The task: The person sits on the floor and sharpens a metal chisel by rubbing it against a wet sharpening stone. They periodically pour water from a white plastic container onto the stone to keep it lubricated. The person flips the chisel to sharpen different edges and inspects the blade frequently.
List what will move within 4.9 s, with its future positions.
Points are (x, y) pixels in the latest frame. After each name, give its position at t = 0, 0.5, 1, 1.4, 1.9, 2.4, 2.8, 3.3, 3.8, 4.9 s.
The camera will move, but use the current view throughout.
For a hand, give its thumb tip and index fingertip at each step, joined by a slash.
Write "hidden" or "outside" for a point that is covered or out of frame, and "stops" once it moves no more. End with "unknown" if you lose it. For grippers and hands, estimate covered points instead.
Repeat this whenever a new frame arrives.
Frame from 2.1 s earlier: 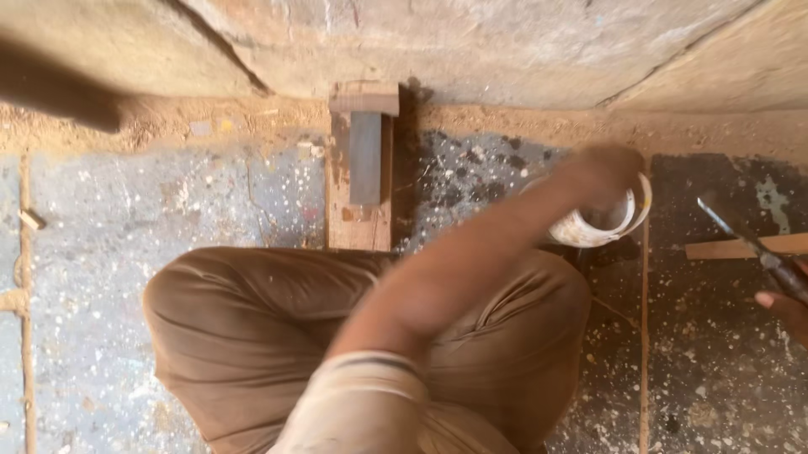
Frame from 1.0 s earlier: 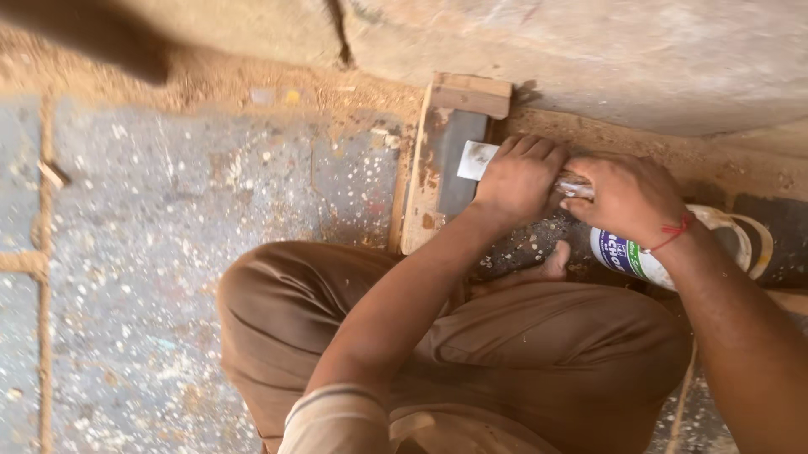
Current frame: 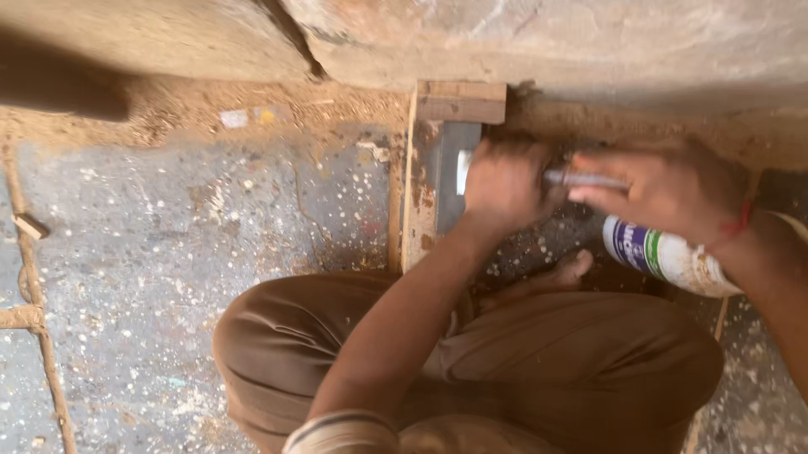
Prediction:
wide metal chisel with dark wooden handle: (553, 177) (551, 196) (559, 184) (558, 195) (550, 167) (553, 148) (545, 144) (549, 158) (555, 206) (568, 139)
left hand: (562, 188)/(541, 170) (572, 187)/(557, 156) (562, 187)/(553, 154) (563, 194)/(549, 166) (555, 183)/(541, 161) (557, 187)/(538, 151) (556, 174)/(538, 138) (556, 184)/(536, 147) (577, 213)/(556, 171) (571, 187)/(542, 161)
right hand: (580, 206)/(576, 174) (575, 206)/(576, 166) (592, 202)/(590, 166) (587, 209)/(592, 179) (569, 195)/(570, 156) (571, 196)/(575, 162) (565, 199)/(572, 164) (576, 199)/(564, 158) (584, 228)/(579, 191) (581, 193)/(588, 160)

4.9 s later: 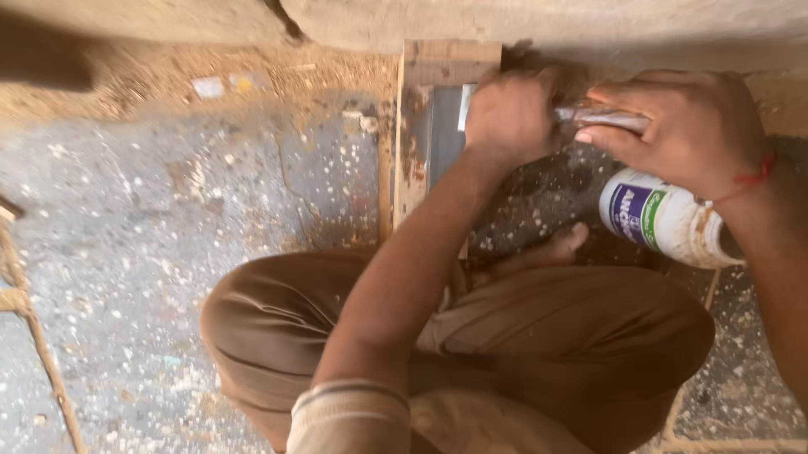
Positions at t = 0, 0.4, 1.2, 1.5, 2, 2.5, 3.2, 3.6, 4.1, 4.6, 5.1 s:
wide metal chisel with dark wooden handle: (564, 113) (557, 142) (539, 154) (531, 193) (542, 189) (545, 159) (553, 207) (561, 174) (548, 189) (552, 169) (550, 127)
left hand: (567, 164)/(536, 137) (559, 171)/(532, 144) (543, 173)/(527, 128) (546, 185)/(530, 154) (552, 193)/(533, 158) (542, 190)/(524, 159) (565, 203)/(552, 163) (565, 173)/(555, 137) (563, 185)/(543, 158) (557, 180)/(535, 150) (551, 161)/(523, 143)
right hand: (578, 171)/(585, 136) (590, 176)/(593, 141) (561, 187)/(560, 150) (553, 208)/(551, 159) (564, 210)/(564, 176) (569, 202)/(576, 174) (585, 228)/(583, 188) (597, 197)/(591, 156) (579, 204)/(576, 165) (585, 190)/(584, 150) (568, 178)/(575, 142)

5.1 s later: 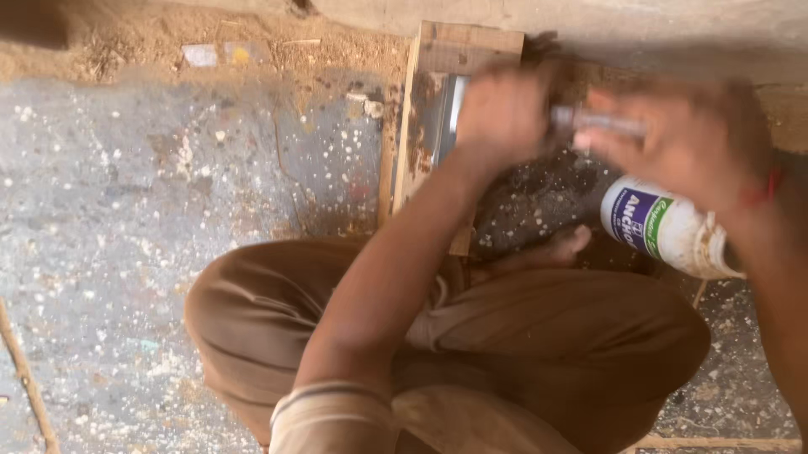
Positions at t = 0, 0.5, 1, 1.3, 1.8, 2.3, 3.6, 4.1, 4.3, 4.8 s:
wide metal chisel with dark wooden handle: (562, 117) (555, 117) (559, 131) (573, 109) (575, 125) (563, 165) (543, 146) (544, 180) (552, 168) (576, 139)
left hand: (558, 153)/(530, 133) (558, 145)/(533, 119) (563, 156)/(532, 123) (563, 164)/(532, 138) (577, 165)/(539, 144) (567, 184)/(556, 131) (550, 162)/(535, 120) (557, 180)/(543, 149) (554, 178)/(536, 144) (577, 169)/(551, 137)
right hand: (579, 171)/(589, 135) (576, 169)/(583, 128) (588, 159)/(582, 111) (601, 161)/(610, 121) (594, 183)/(598, 139) (587, 196)/(583, 154) (569, 178)/(564, 130) (569, 206)/(567, 159) (588, 194)/(592, 147) (585, 191)/(606, 154)

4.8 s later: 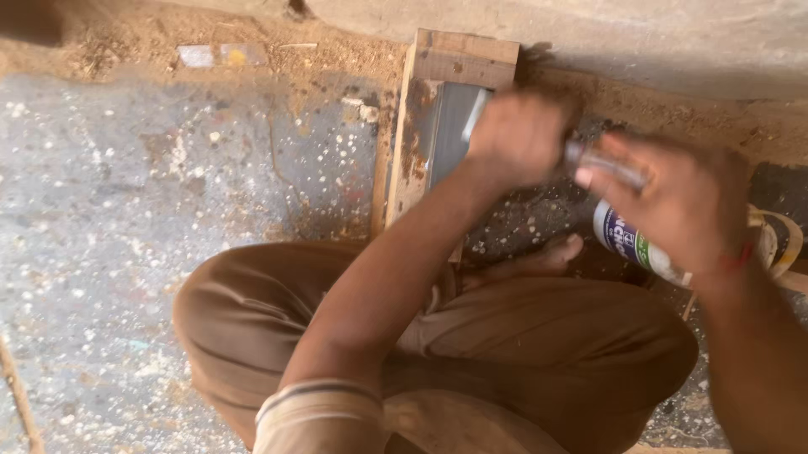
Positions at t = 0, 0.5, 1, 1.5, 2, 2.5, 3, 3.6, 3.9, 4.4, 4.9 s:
wide metal chisel with dark wooden handle: (573, 151) (578, 150) (569, 146) (558, 160) (543, 207) (534, 249) (549, 223) (583, 135) (577, 170) (577, 146) (576, 105)
left hand: (574, 180)/(548, 149) (563, 177)/(545, 156) (560, 164)/(554, 123) (560, 171)/(544, 128) (550, 202)/(537, 169) (543, 246)/(530, 211) (543, 212)/(537, 181) (591, 163)/(558, 128) (587, 202)/(563, 150) (579, 176)/(564, 124) (570, 161)/(541, 131)
right hand: (582, 201)/(602, 166) (585, 201)/(606, 165) (601, 183)/(607, 144) (608, 194)/(593, 155) (555, 237)/(557, 188) (534, 250)/(550, 207) (563, 237)/(584, 202) (614, 177)/(612, 141) (596, 186)/(591, 158) (600, 177)/(605, 139) (592, 162)/(601, 123)

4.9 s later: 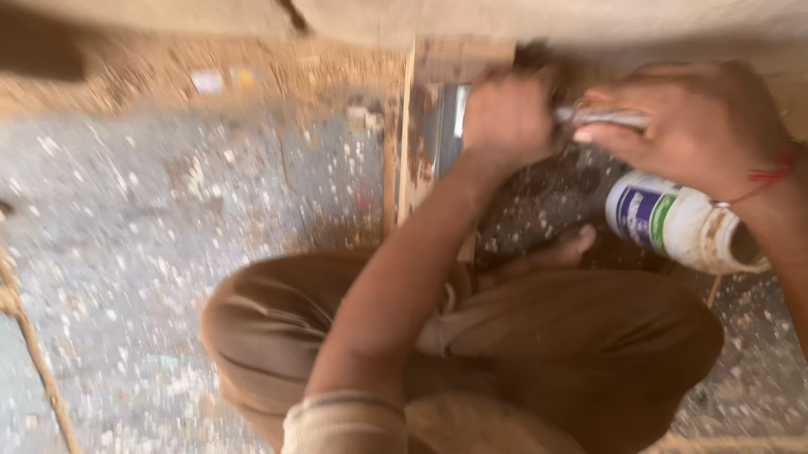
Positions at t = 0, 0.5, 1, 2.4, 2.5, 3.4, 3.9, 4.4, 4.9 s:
wide metal chisel with dark wooden handle: (564, 115) (543, 157) (542, 217) (555, 170) (559, 169) (546, 221) (541, 210) (549, 136) (556, 145)
left hand: (565, 167)/(534, 140) (548, 185)/(519, 159) (535, 231)/(533, 195) (570, 172)/(552, 137) (570, 165)/(546, 142) (550, 206)/(540, 185) (534, 210)/(529, 186) (544, 167)/(520, 151) (554, 180)/(527, 158)
right hand: (584, 167)/(589, 130) (549, 186)/(557, 148) (553, 246)/(551, 204) (606, 202)/(581, 170) (614, 193)/(580, 170) (576, 247)/(562, 210) (562, 232)/(552, 191) (580, 174)/(568, 134) (583, 186)/(574, 150)

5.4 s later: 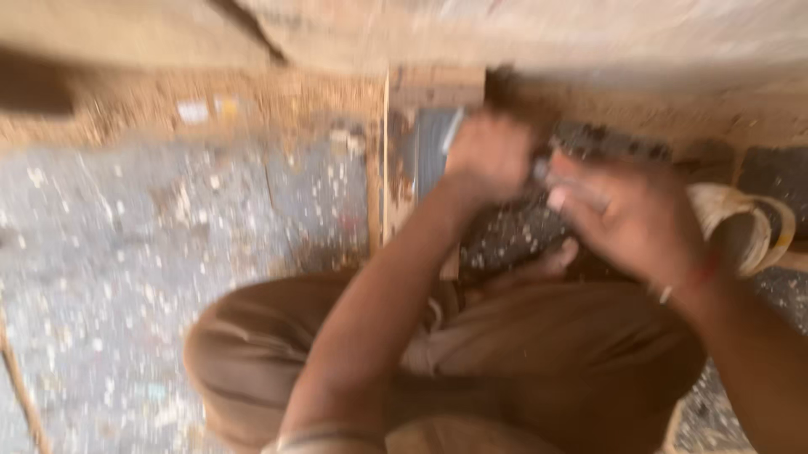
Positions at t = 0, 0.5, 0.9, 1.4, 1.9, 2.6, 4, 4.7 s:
wide metal chisel with dark wooden handle: (540, 172) (518, 194) (521, 173) (515, 208) (508, 243) (535, 172) outside outside
left hand: (535, 187)/(514, 162) (507, 209)/(489, 185) (522, 197)/(508, 167) (513, 232)/(494, 202) (514, 250)/(503, 217) (531, 203)/(494, 180) outside/(441, 445) outside
right hand: (558, 208)/(559, 172) (530, 216)/(528, 180) (541, 223)/(539, 186) (528, 244)/(525, 208) (518, 263)/(515, 223) (535, 220)/(542, 177) outside/(613, 445) outside

